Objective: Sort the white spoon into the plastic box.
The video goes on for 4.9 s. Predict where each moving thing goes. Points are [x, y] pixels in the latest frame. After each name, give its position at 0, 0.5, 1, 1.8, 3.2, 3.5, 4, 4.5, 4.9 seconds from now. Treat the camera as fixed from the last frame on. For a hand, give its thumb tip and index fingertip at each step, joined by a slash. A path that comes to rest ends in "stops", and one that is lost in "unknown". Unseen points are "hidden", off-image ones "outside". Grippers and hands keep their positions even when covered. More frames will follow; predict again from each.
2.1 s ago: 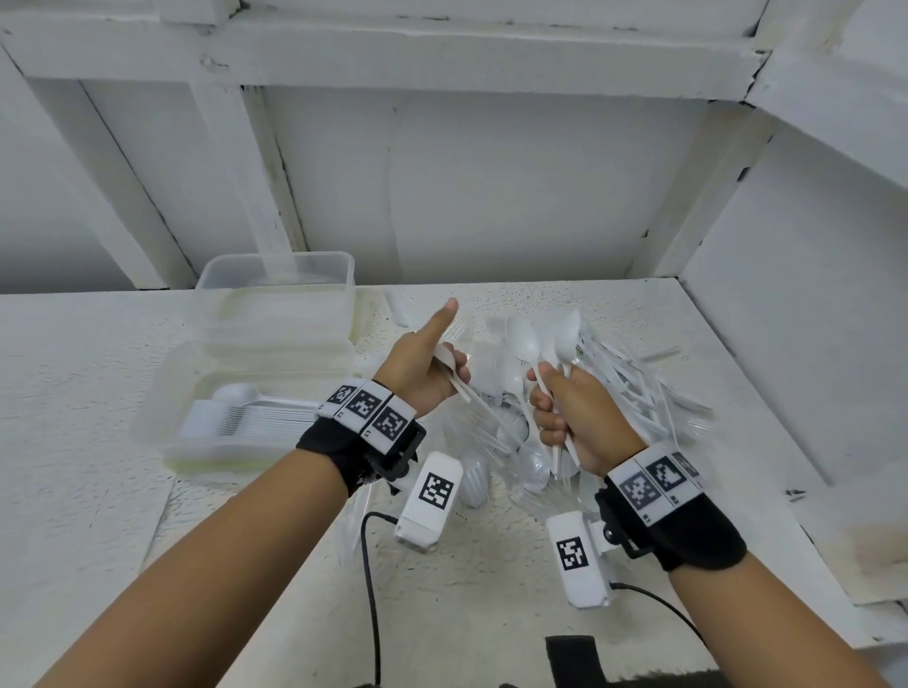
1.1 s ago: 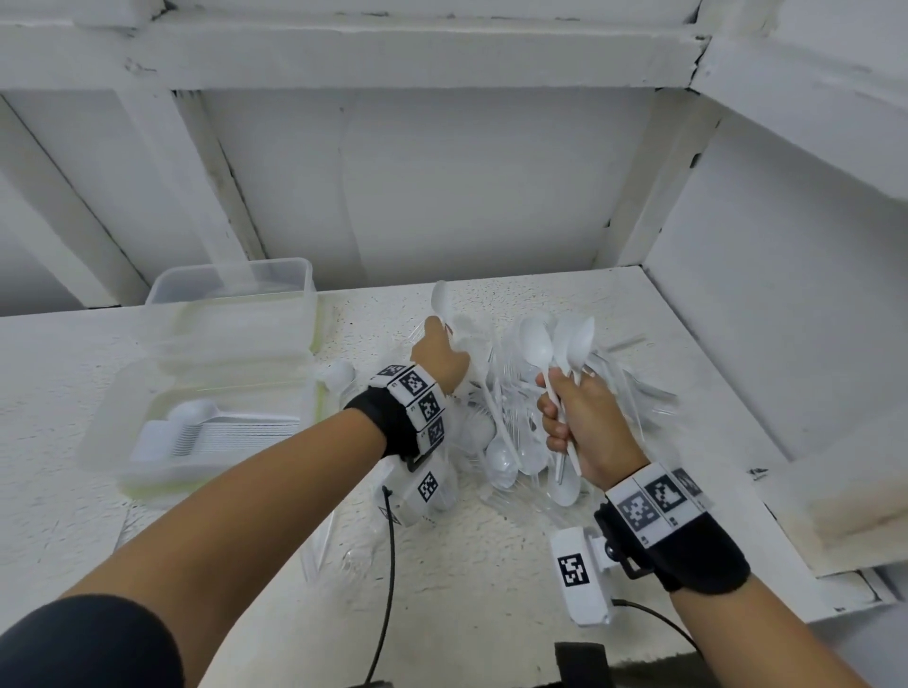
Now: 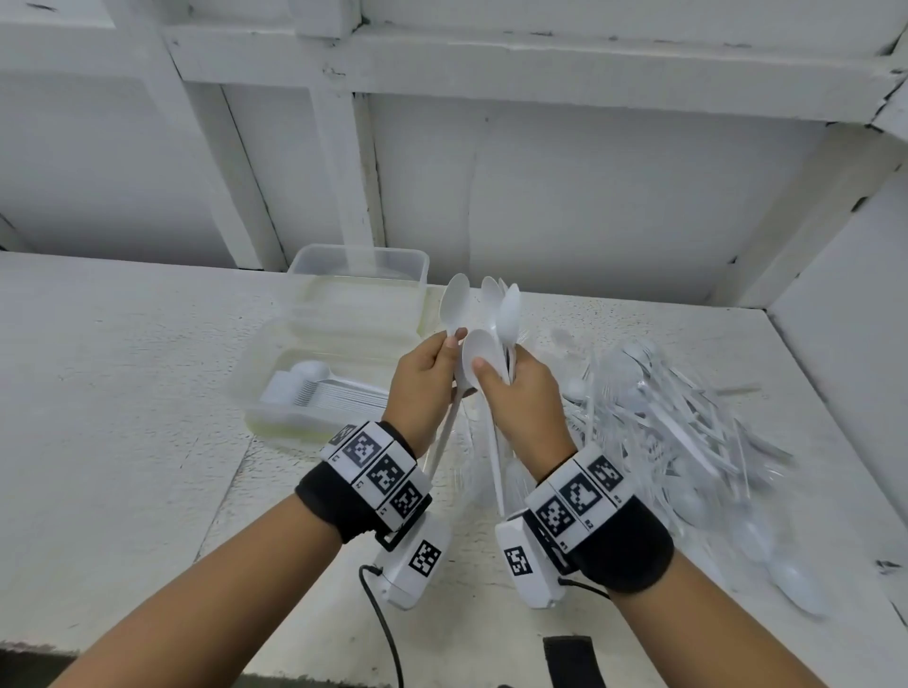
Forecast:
bunch of white plastic spoons: [491, 355] [529, 335] [543, 342] [514, 369] [476, 363] [483, 379] [488, 392] [479, 392] [477, 392]
white plastic spoon: [453, 348] [471, 381] [492, 398] [446, 347] hidden hidden hidden hidden hidden
left hand: [453, 335]/[479, 331] [479, 365]/[503, 380] [503, 401]/[530, 414] [472, 351]/[464, 365] [479, 361]/[504, 366] [483, 371]/[506, 382] [489, 384]/[514, 389] [486, 382]/[497, 391] [485, 387]/[497, 394]
right hand: [482, 351]/[480, 346] [510, 324]/[513, 327] [500, 344]/[521, 361] [500, 364]/[495, 373] [487, 352]/[483, 360] [499, 365]/[488, 356] [485, 363]/[481, 365] [518, 346]/[518, 339] [483, 351]/[470, 353]

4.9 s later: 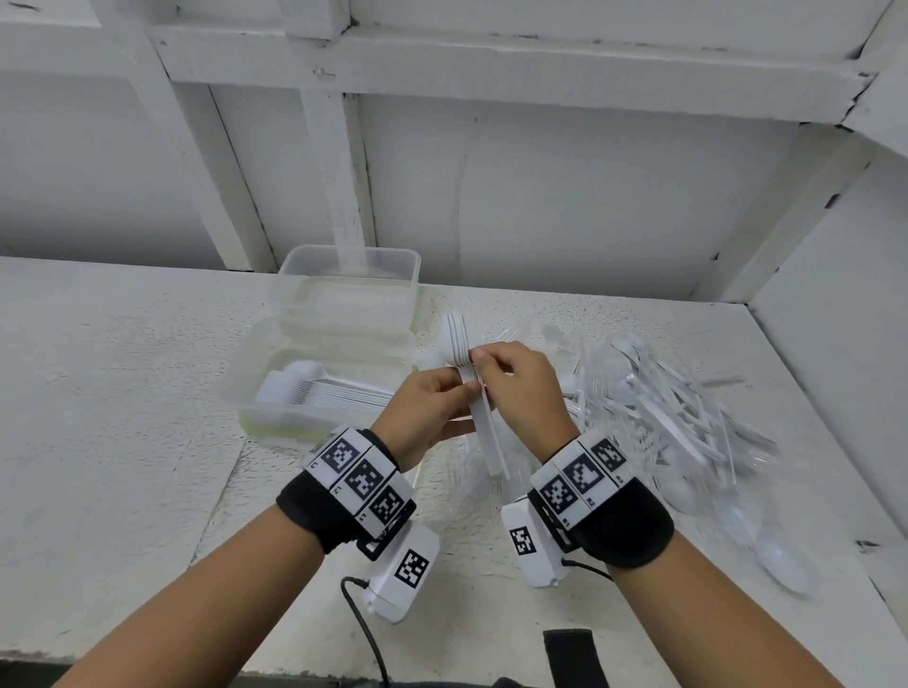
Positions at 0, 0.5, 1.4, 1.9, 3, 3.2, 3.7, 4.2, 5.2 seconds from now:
bunch of white plastic spoons: [472, 386] [446, 371] [371, 314] [349, 335] [314, 368] [318, 376] [317, 372] [336, 369] [336, 369]
left hand: [480, 381]/[492, 387] [451, 362]/[468, 362] [318, 330]/[326, 339] [314, 368]/[315, 362] [249, 338]/[255, 331] [248, 338]/[257, 331] [250, 337]/[258, 330] [241, 305]/[250, 302] [445, 476]/[438, 470]
right hand: [477, 346]/[465, 349] [468, 343]/[450, 330] [392, 325]/[390, 312] [370, 337]/[372, 329] [349, 370]/[336, 370] [353, 368]/[337, 374] [339, 368]/[329, 366] [351, 337]/[342, 333] [572, 523]/[560, 502]

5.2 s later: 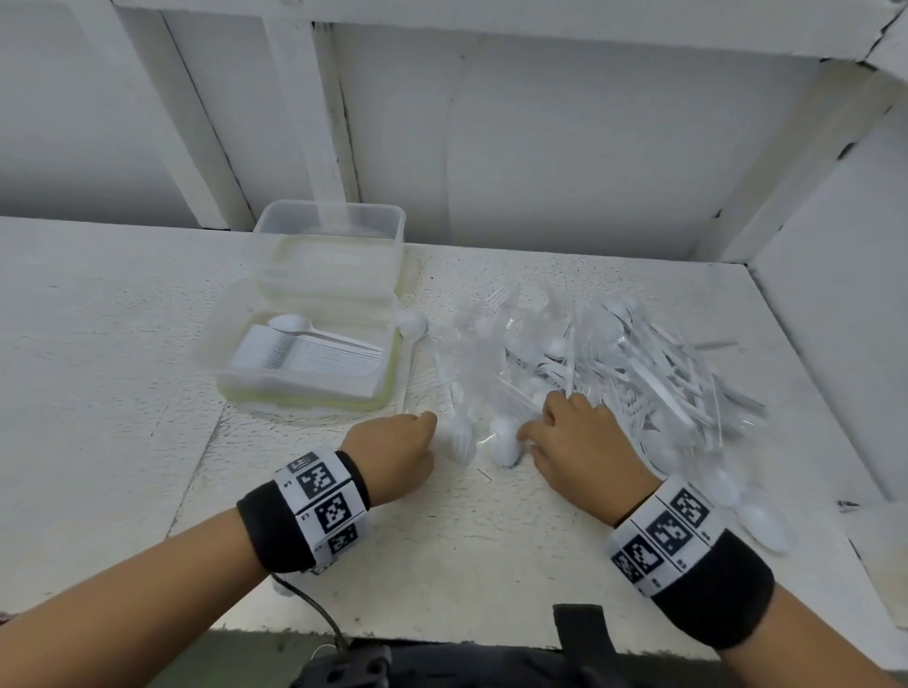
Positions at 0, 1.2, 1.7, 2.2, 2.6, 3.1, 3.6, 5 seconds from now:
bunch of white plastic spoons: hidden hidden [485, 428] [500, 344] [537, 330] [560, 352] [510, 443] [579, 352]
white plastic spoon: hidden hidden hidden hidden [499, 343] [511, 325] [487, 309] [501, 446]
white plastic spoon: [504, 437] [498, 479] [501, 471] [501, 471] [501, 471] [501, 471] [501, 471] [487, 430]
left hand: [429, 440]/[421, 435] [457, 436]/[460, 411] [448, 402]/[472, 407] [472, 387]/[477, 366] [488, 345]/[464, 333] [529, 346]/[491, 330] [475, 331]/[484, 343] [484, 457]/[441, 470]
right hand: [556, 486]/[544, 466] [516, 462]/[505, 452] [496, 418]/[485, 420] [506, 353]/[506, 358] [550, 333]/[531, 358] [559, 354]/[567, 381] [515, 454]/[511, 443] [554, 360]/[543, 374]

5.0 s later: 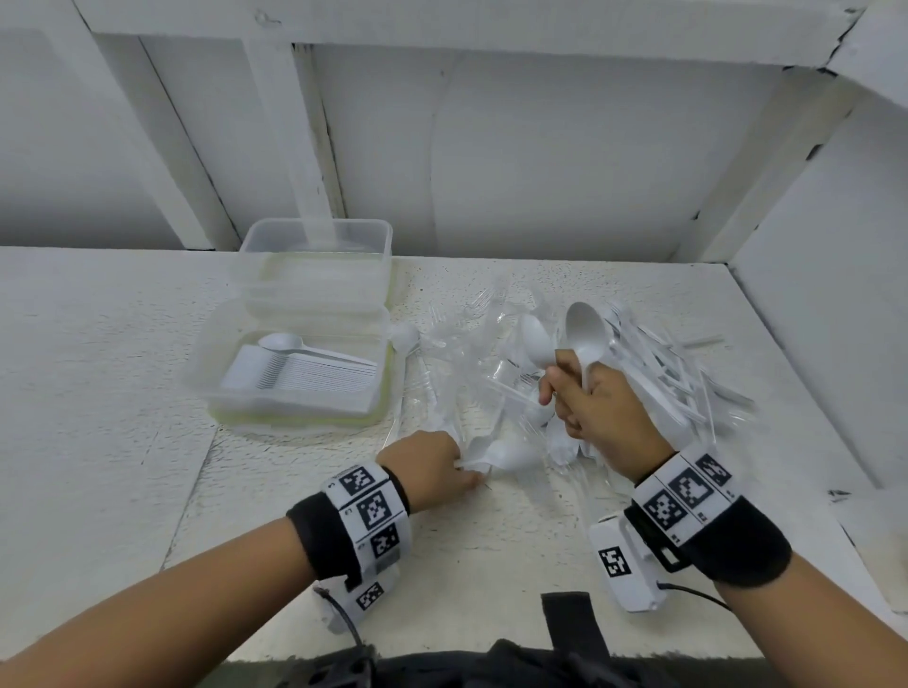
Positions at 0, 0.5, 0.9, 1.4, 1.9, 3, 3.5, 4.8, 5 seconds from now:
bunch of white plastic spoons: [572, 357] [569, 348] [516, 321] [404, 281] [407, 299] [553, 349] [545, 357] [529, 304] [513, 309]
white plastic spoon: [499, 455] [422, 356] [328, 282] [252, 297] [271, 316] [477, 408] [472, 406] [409, 270] [406, 270]
white plastic spoon: [485, 440] [439, 399] [402, 354] [295, 373] [288, 378] [460, 431] [458, 431] [395, 335] [397, 340]
left hand: [483, 467]/[441, 482] [392, 361]/[384, 372] [343, 328]/[330, 335] [297, 328]/[303, 333] [318, 345]/[311, 357] [444, 435]/[451, 438] [464, 463]/[443, 422] [430, 315]/[397, 343] [432, 312]/[402, 342]
right hand: [548, 367]/[537, 381] [547, 356]/[535, 377] [502, 330]/[484, 348] [405, 319]/[420, 317] [398, 343]/[427, 328] [531, 348]/[533, 360] [522, 359]/[521, 364] [489, 318]/[494, 339] [466, 324]/[466, 330]

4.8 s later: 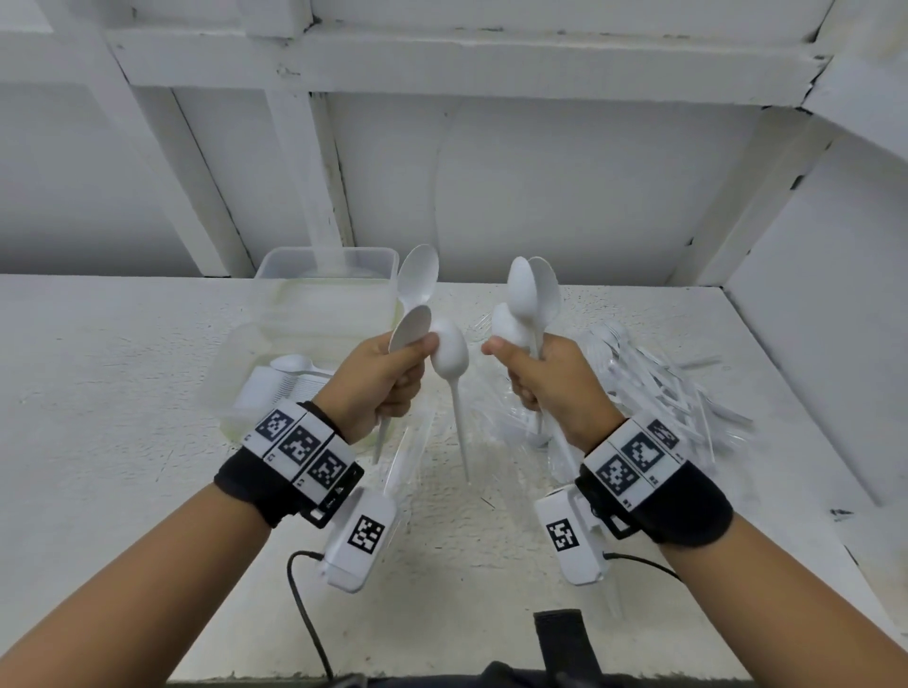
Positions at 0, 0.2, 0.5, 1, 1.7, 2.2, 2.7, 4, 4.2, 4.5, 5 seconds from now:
bunch of white plastic spoons: [528, 326] [512, 331] [503, 335] [475, 335] [506, 319] [500, 324] [468, 325] [451, 352] [449, 355] [450, 365] [431, 368]
white plastic spoon: [414, 295] [412, 296] [412, 307] [422, 329] [442, 385] [438, 389] [444, 381] hidden hidden hidden hidden
white plastic spoon: [402, 355] [404, 360] [417, 371] [428, 414] hidden hidden hidden hidden hidden hidden hidden
left hand: [434, 337]/[403, 364] [436, 335]/[408, 362] [420, 313]/[448, 354] [424, 334]/[453, 359] [449, 374]/[475, 369] [449, 400]/[464, 405] [454, 386]/[475, 378] [449, 362]/[469, 363] [454, 366]/[480, 361] [455, 367]/[478, 368] [432, 364]/[456, 373]
right hand: [490, 339]/[495, 360] [468, 345]/[468, 351] [466, 349]/[474, 360] [437, 335]/[445, 348] [466, 310]/[477, 335] [474, 311]/[468, 321] [459, 328]/[455, 346] [472, 336]/[480, 312] [469, 335]/[460, 328] [458, 338]/[455, 339] [450, 345]/[445, 348]

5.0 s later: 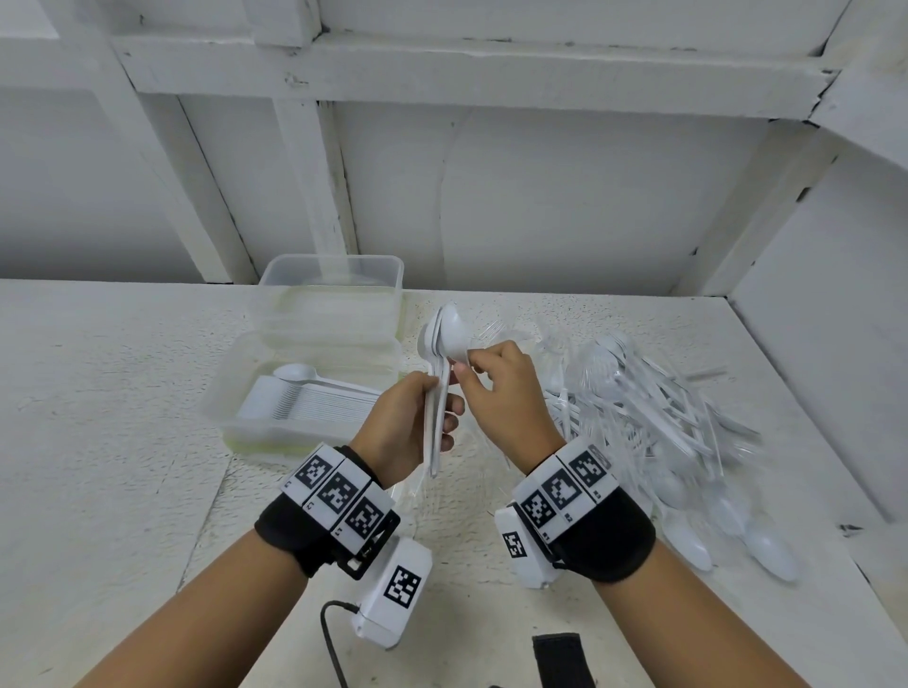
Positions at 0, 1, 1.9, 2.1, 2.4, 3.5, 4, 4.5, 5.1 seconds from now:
bunch of white plastic spoons: [438, 380] [453, 400] [368, 339] [379, 316] [362, 330] [335, 358] [322, 367] [308, 370] [306, 373]
left hand: [440, 376]/[464, 386] [468, 395]/[490, 393] [391, 327]/[421, 342] [342, 310]/[365, 344] [274, 344]/[280, 356] [293, 369]/[302, 369] [275, 346]/[287, 348] [231, 343]/[244, 338] [234, 343]/[246, 339]
right hand: [458, 357]/[452, 359] [470, 339]/[459, 359] [409, 362]/[400, 343] [421, 340]/[414, 321] [400, 336]/[395, 323] [377, 353]/[367, 345] [366, 369]/[352, 362] [337, 370]/[333, 366] [331, 371]/[325, 377]

